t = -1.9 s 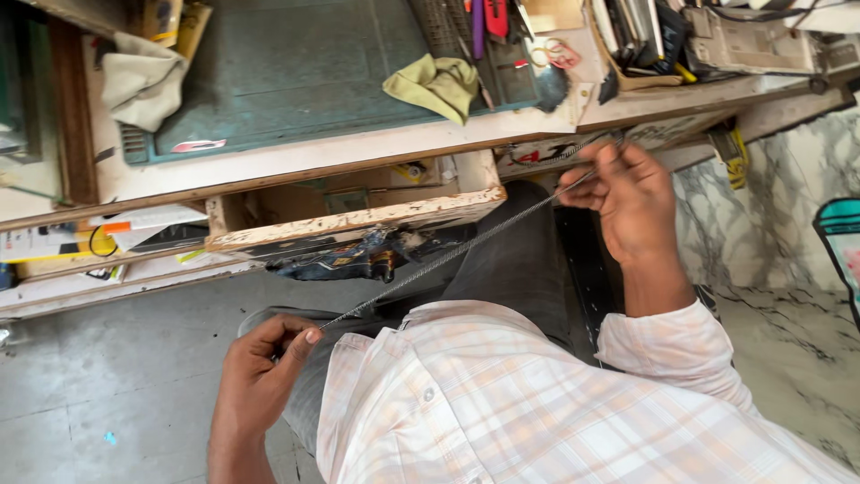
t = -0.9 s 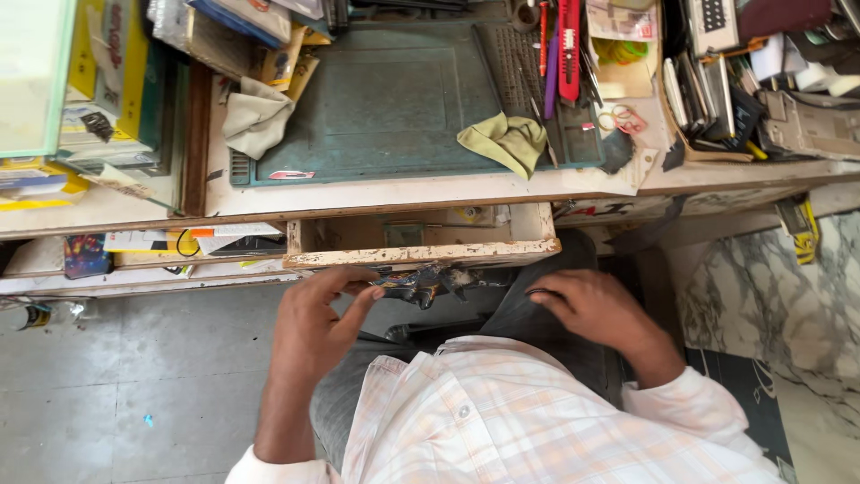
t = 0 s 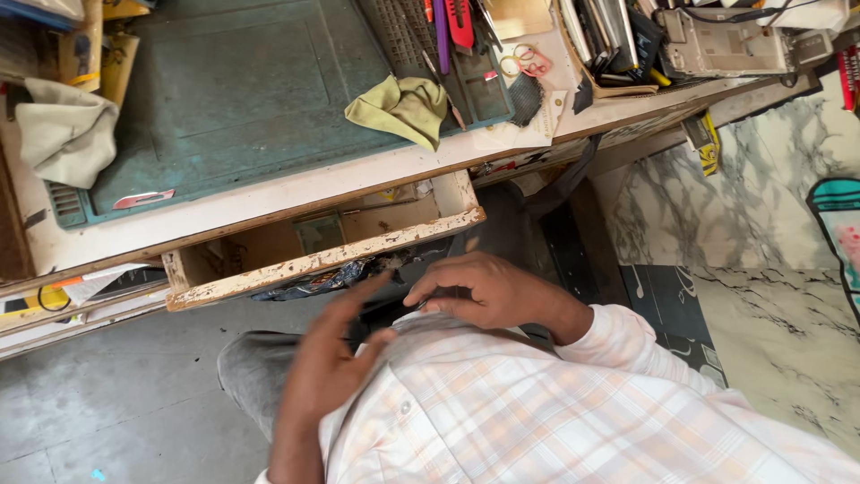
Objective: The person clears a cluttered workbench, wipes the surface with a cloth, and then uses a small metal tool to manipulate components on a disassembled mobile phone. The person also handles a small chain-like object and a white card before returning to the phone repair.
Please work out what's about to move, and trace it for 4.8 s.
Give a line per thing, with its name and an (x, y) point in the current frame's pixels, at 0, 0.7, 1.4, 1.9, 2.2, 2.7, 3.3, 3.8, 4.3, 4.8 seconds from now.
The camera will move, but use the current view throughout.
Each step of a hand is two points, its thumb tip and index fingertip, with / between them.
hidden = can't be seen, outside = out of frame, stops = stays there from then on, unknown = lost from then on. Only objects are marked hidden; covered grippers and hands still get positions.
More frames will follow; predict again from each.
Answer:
thin black-and-white chain-like cord: (419, 307) (422, 262) (397, 320) (405, 312) (401, 309) (397, 307) (384, 310) (395, 292) (406, 251) (437, 250)
left hand: (390, 333)/(383, 285) (392, 333)/(403, 323) (377, 331)/(388, 330) (396, 323)/(398, 331) (394, 318)/(394, 306) (370, 315)/(369, 310) (387, 316)/(385, 309) (375, 309)/(372, 300) (283, 284)/(273, 272) (324, 291)/(317, 278)
right hand: (434, 306)/(418, 298) (477, 237)/(465, 231) (415, 322)/(412, 310) (420, 308)/(423, 315) (421, 308)/(423, 313) (428, 304)/(433, 309) (407, 324)/(404, 305) (419, 296)/(416, 282) (539, 223)/(539, 207) (559, 214)/(558, 198)

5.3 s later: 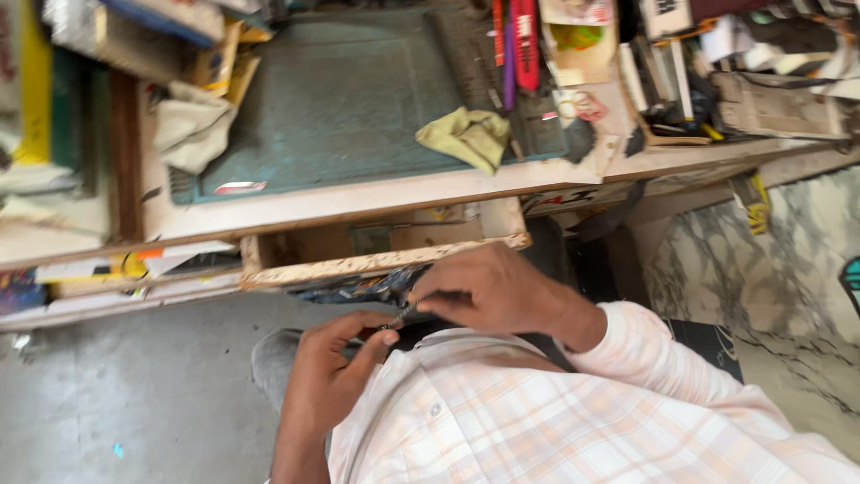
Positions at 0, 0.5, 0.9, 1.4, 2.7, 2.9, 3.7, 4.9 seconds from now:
thin black-and-white chain-like cord: (400, 319) (315, 323) (309, 322) (331, 311) (394, 288) (403, 277) (424, 295) (425, 289)
small metal scalpel blade: (241, 187) (241, 187) (238, 182) (240, 176) (426, 279) (424, 282) (431, 285) (434, 278)
left hand: (393, 334)/(393, 321) (315, 331)/(307, 314) (315, 338)/(311, 296) (332, 320)/(332, 306) (403, 296)/(402, 279) (396, 289)/(407, 278) (420, 303)/(420, 297) (428, 294)/(428, 288)
right hand: (426, 311)/(417, 298) (268, 202)/(279, 195) (248, 175)/(256, 166) (260, 170)/(260, 168) (449, 290)/(436, 272) (445, 292)/(438, 284) (446, 285)/(440, 279) (457, 285)/(448, 278)

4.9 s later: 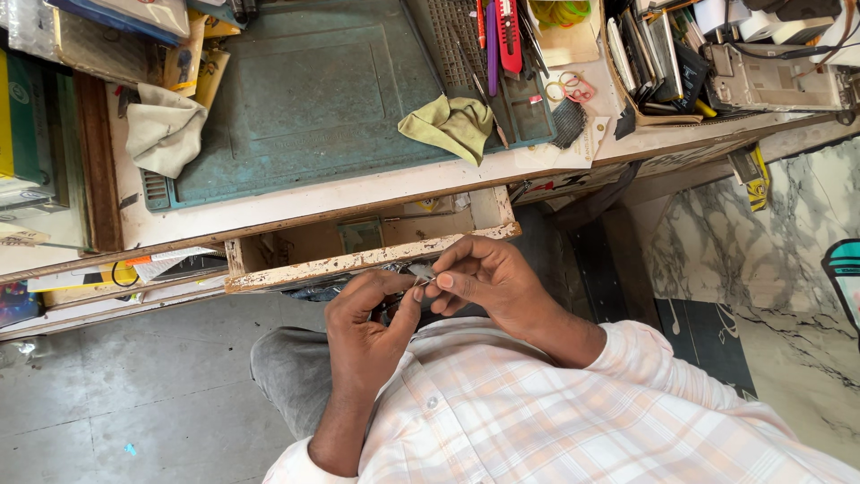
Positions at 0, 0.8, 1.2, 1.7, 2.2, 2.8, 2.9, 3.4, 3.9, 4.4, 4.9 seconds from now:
thin black-and-white chain-like cord: (414, 285) (418, 290) (419, 290) (417, 292) (419, 297) (421, 312) (421, 312) (418, 317) (413, 308) (402, 294) (415, 292)
small metal scalpel blade: (423, 273) (427, 271) (424, 280) (421, 287) (423, 295) (434, 297) (432, 297) (430, 298) (425, 294) (416, 283) (421, 288)
left hand: (417, 289)/(417, 284) (416, 299)/(415, 285) (418, 297)/(418, 289) (413, 296)/(406, 279) (418, 303)/(417, 289) (414, 298)/(414, 294) (411, 295)/(411, 292) (408, 293)/(408, 296) (404, 289)/(403, 287) (395, 285)/(395, 284) (407, 291)/(404, 287)
right hand: (447, 279)/(438, 272) (452, 274)/(441, 267) (445, 279)/(434, 275) (440, 289)/(432, 284) (437, 288)/(431, 293) (441, 285)/(440, 295) (440, 285)/(439, 295) (441, 286)/(439, 297) (439, 281)/(432, 293) (437, 293)/(437, 287) (433, 297)/(446, 289)

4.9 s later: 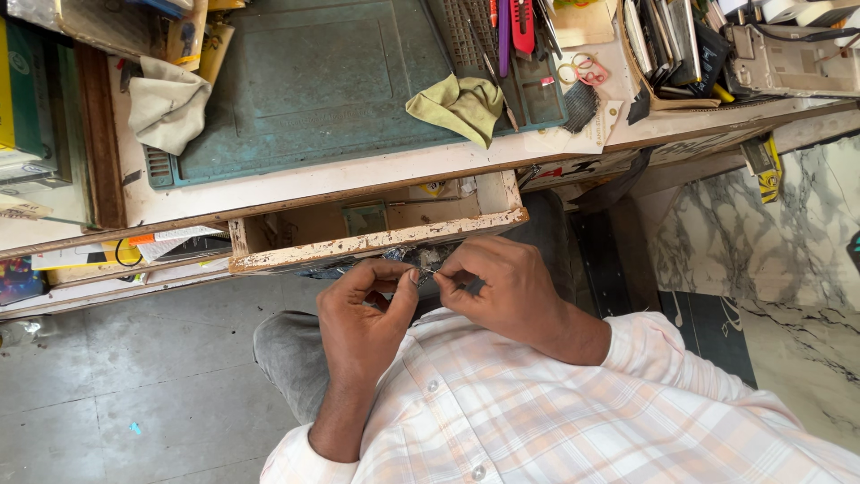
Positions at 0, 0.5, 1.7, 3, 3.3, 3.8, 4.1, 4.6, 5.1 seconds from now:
thin black-and-white chain-like cord: (419, 276) (416, 285) (428, 284) (424, 270) (423, 275) (427, 276) (433, 279) (434, 297) (436, 305)
small metal scalpel blade: (426, 272) (419, 281) (435, 287) (424, 257) (422, 262) (423, 260) (443, 281) (434, 281) (443, 311)
left hand: (411, 274)/(409, 271) (411, 276)/(408, 278) (423, 286)/(416, 279) (418, 277)/(416, 268) (418, 280)/(415, 270) (419, 282)/(419, 270) (426, 284)/(426, 273) (425, 294)/(422, 286) (426, 305)/(433, 303)
right hand: (438, 281)/(452, 273) (428, 292)/(437, 276) (438, 278)/(436, 278) (429, 279)/(445, 275) (432, 283)/(435, 269) (435, 281)/(441, 266) (437, 285)/(447, 272) (444, 283)/(436, 282) (447, 289)/(445, 290)

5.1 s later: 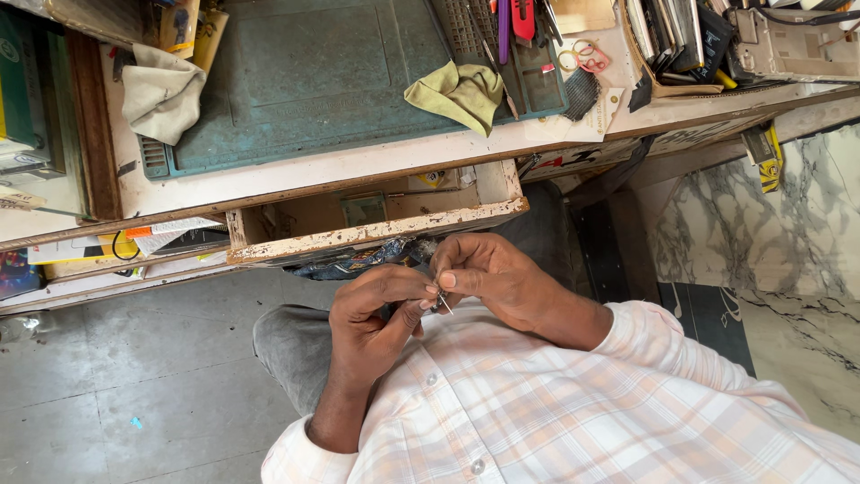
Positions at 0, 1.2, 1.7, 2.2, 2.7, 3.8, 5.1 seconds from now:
thin black-and-white chain-like cord: (437, 296) (441, 289) (443, 289) (436, 288) (438, 289) (435, 276) (471, 273)
small metal scalpel blade: (443, 301) (440, 293) (439, 301) (430, 298) (432, 301) (428, 266) (580, 260)
left hand: (427, 296)/(433, 293) (436, 289)/(435, 281) (435, 292)/(434, 282) (430, 285)/(428, 279) (435, 289)/(434, 283) (432, 277)/(415, 265) (402, 270)/(399, 281)
right hand: (447, 280)/(445, 280) (446, 290)/(444, 286) (450, 279)/(447, 285) (447, 273)/(438, 280) (441, 275)/(441, 286) (440, 282)/(452, 268) (600, 255)/(584, 244)

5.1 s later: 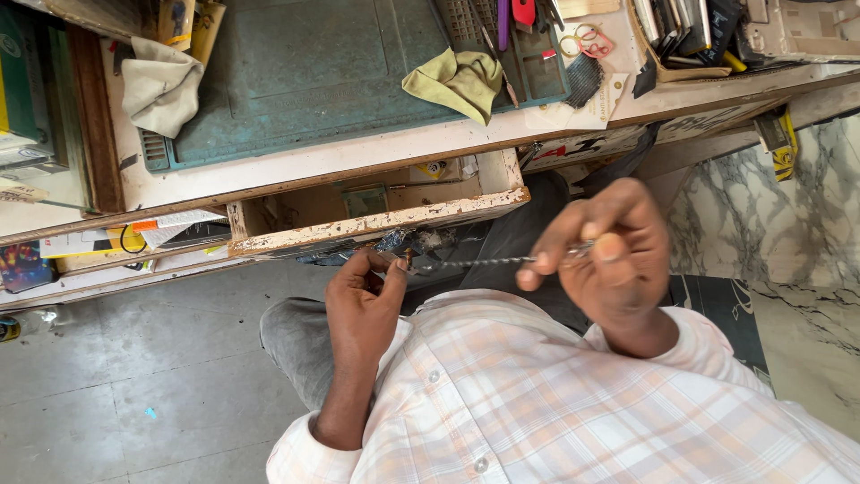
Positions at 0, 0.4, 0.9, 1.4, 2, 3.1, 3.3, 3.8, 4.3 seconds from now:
thin black-and-white chain-like cord: (470, 263) (451, 255) (490, 253) (694, 248) (580, 233) (588, 220) (578, 225) (574, 228) (569, 232)
small metal scalpel blade: (579, 249) (501, 246) (529, 230) (658, 247) (565, 203) (553, 212) (561, 205) (552, 207) (553, 214)
left hand: (403, 261)/(400, 273) (393, 257)/(396, 266) (438, 247)/(439, 253) (645, 228)/(630, 239) (569, 214)/(559, 226) (556, 224)/(551, 229) (559, 229)/(555, 229) (555, 228)/(549, 232) (556, 237)/(553, 233)
right hand: (599, 243)/(583, 233) (517, 237)/(511, 231) (543, 227)/(542, 216) (755, 232)/(755, 212) (634, 238)/(613, 235) (587, 232)/(593, 218) (585, 236)/(590, 221) (586, 240)/(591, 228) (573, 241)/(575, 228)

